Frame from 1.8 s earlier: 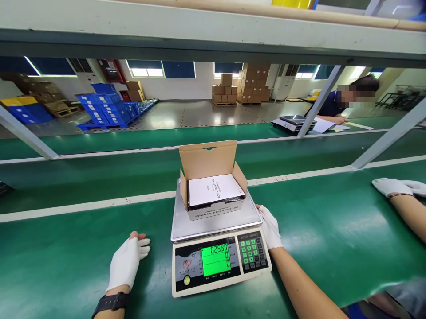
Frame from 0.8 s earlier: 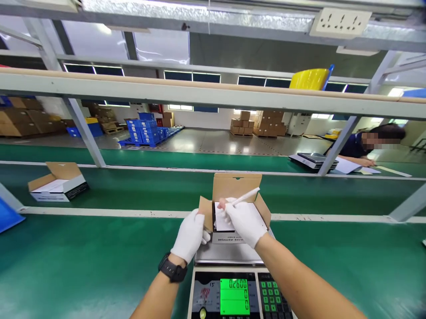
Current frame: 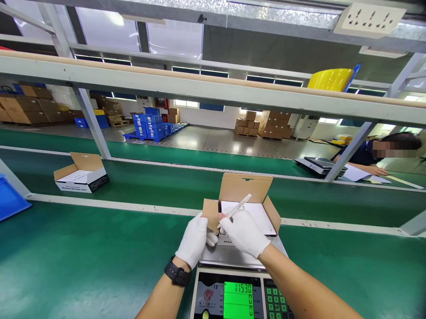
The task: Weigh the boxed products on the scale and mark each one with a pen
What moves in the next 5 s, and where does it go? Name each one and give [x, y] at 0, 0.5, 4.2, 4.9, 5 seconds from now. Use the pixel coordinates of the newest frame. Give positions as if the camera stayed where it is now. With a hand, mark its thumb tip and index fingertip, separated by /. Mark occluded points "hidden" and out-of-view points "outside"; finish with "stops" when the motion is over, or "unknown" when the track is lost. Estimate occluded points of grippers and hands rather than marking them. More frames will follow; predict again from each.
white pen: [236, 209] [236, 209] hidden [327, 279] [323, 274]
cardboard product box with manual: [242, 213] [242, 212] [382, 250] stops
cardboard product box with manual: [82, 175] [82, 175] [211, 195] [237, 215] [237, 215]
left hand: [208, 215]/[214, 220] [208, 215]/[213, 221] [194, 193]/[185, 204] [163, 248]/[164, 257] [164, 248]/[165, 256]
right hand: [221, 216]/[223, 229] [223, 216]/[224, 229] [284, 242]/[280, 239] [304, 263]/[295, 266] [302, 263]/[296, 269]

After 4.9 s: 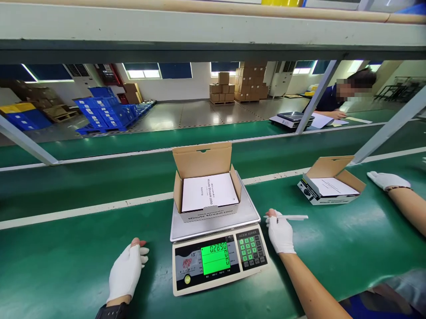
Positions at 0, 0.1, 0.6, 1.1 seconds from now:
white pen: [290, 217] [287, 215] [301, 196] [207, 178]
left hand: [138, 240]/[145, 245] [139, 239]/[145, 245] [133, 229]/[141, 233] [173, 195]/[183, 196]
right hand: [272, 211]/[267, 214] [270, 211]/[267, 216] [276, 192]/[273, 199] [185, 187]/[193, 201]

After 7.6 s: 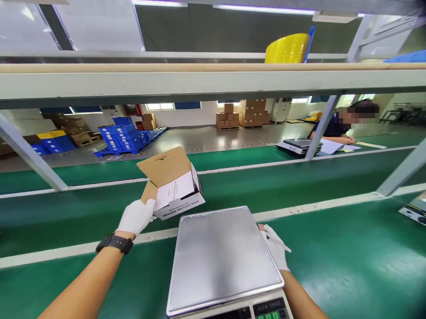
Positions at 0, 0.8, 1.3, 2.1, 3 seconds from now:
white pen: [276, 240] [305, 275] [350, 255] [203, 234] [205, 231]
cardboard product box with manual: [173, 188] [217, 225] stops
left hand: [156, 199]/[154, 212] [140, 275]/[147, 280] [132, 272]/[142, 275] [174, 248]/[184, 252] [174, 248]/[185, 252]
right hand: [261, 228]/[259, 232] [278, 253]/[276, 249] [307, 238]/[303, 244] [184, 250]/[191, 266] [187, 251]/[192, 266]

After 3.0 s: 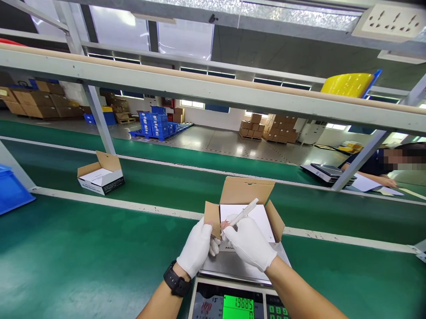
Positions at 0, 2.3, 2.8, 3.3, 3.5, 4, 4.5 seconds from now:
white pen: [240, 215] hidden hidden hidden [305, 282] [330, 314] [325, 312]
cardboard product box with manual: [244, 219] outside stops
cardboard product box with manual: [101, 176] [101, 176] [159, 184] [208, 181] [236, 207] [257, 225] [257, 225]
right hand: [224, 226]/[226, 238] [296, 279]/[289, 270] unknown

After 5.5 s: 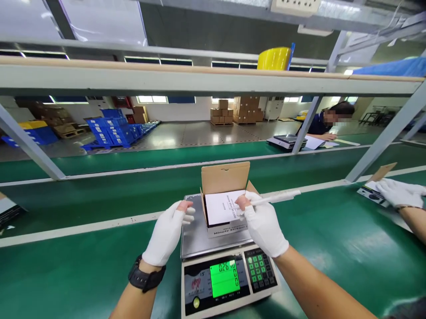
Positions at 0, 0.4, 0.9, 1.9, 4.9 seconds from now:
white pen: [270, 198] [268, 193] [256, 184] [220, 202] hidden
cardboard product box with manual: [9, 211] [9, 211] [9, 211] [9, 211] [125, 196]
right hand: [241, 197]/[239, 209] [240, 191]/[237, 204] [230, 184]/[230, 196] [206, 214]/[213, 225] unknown

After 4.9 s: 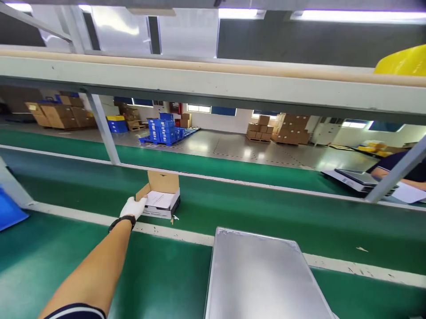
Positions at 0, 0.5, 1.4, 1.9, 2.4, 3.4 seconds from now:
white pen: hidden hidden hidden outside [289, 279] [273, 285]
cardboard product box with manual: [160, 198] [215, 208] [268, 268] [268, 268] [276, 272] [277, 272]
left hand: [149, 197]/[143, 202] [191, 205]/[184, 218] [173, 279]/[174, 282] [169, 269]/[173, 271] [229, 275]/[234, 270] [226, 280]/[233, 279]

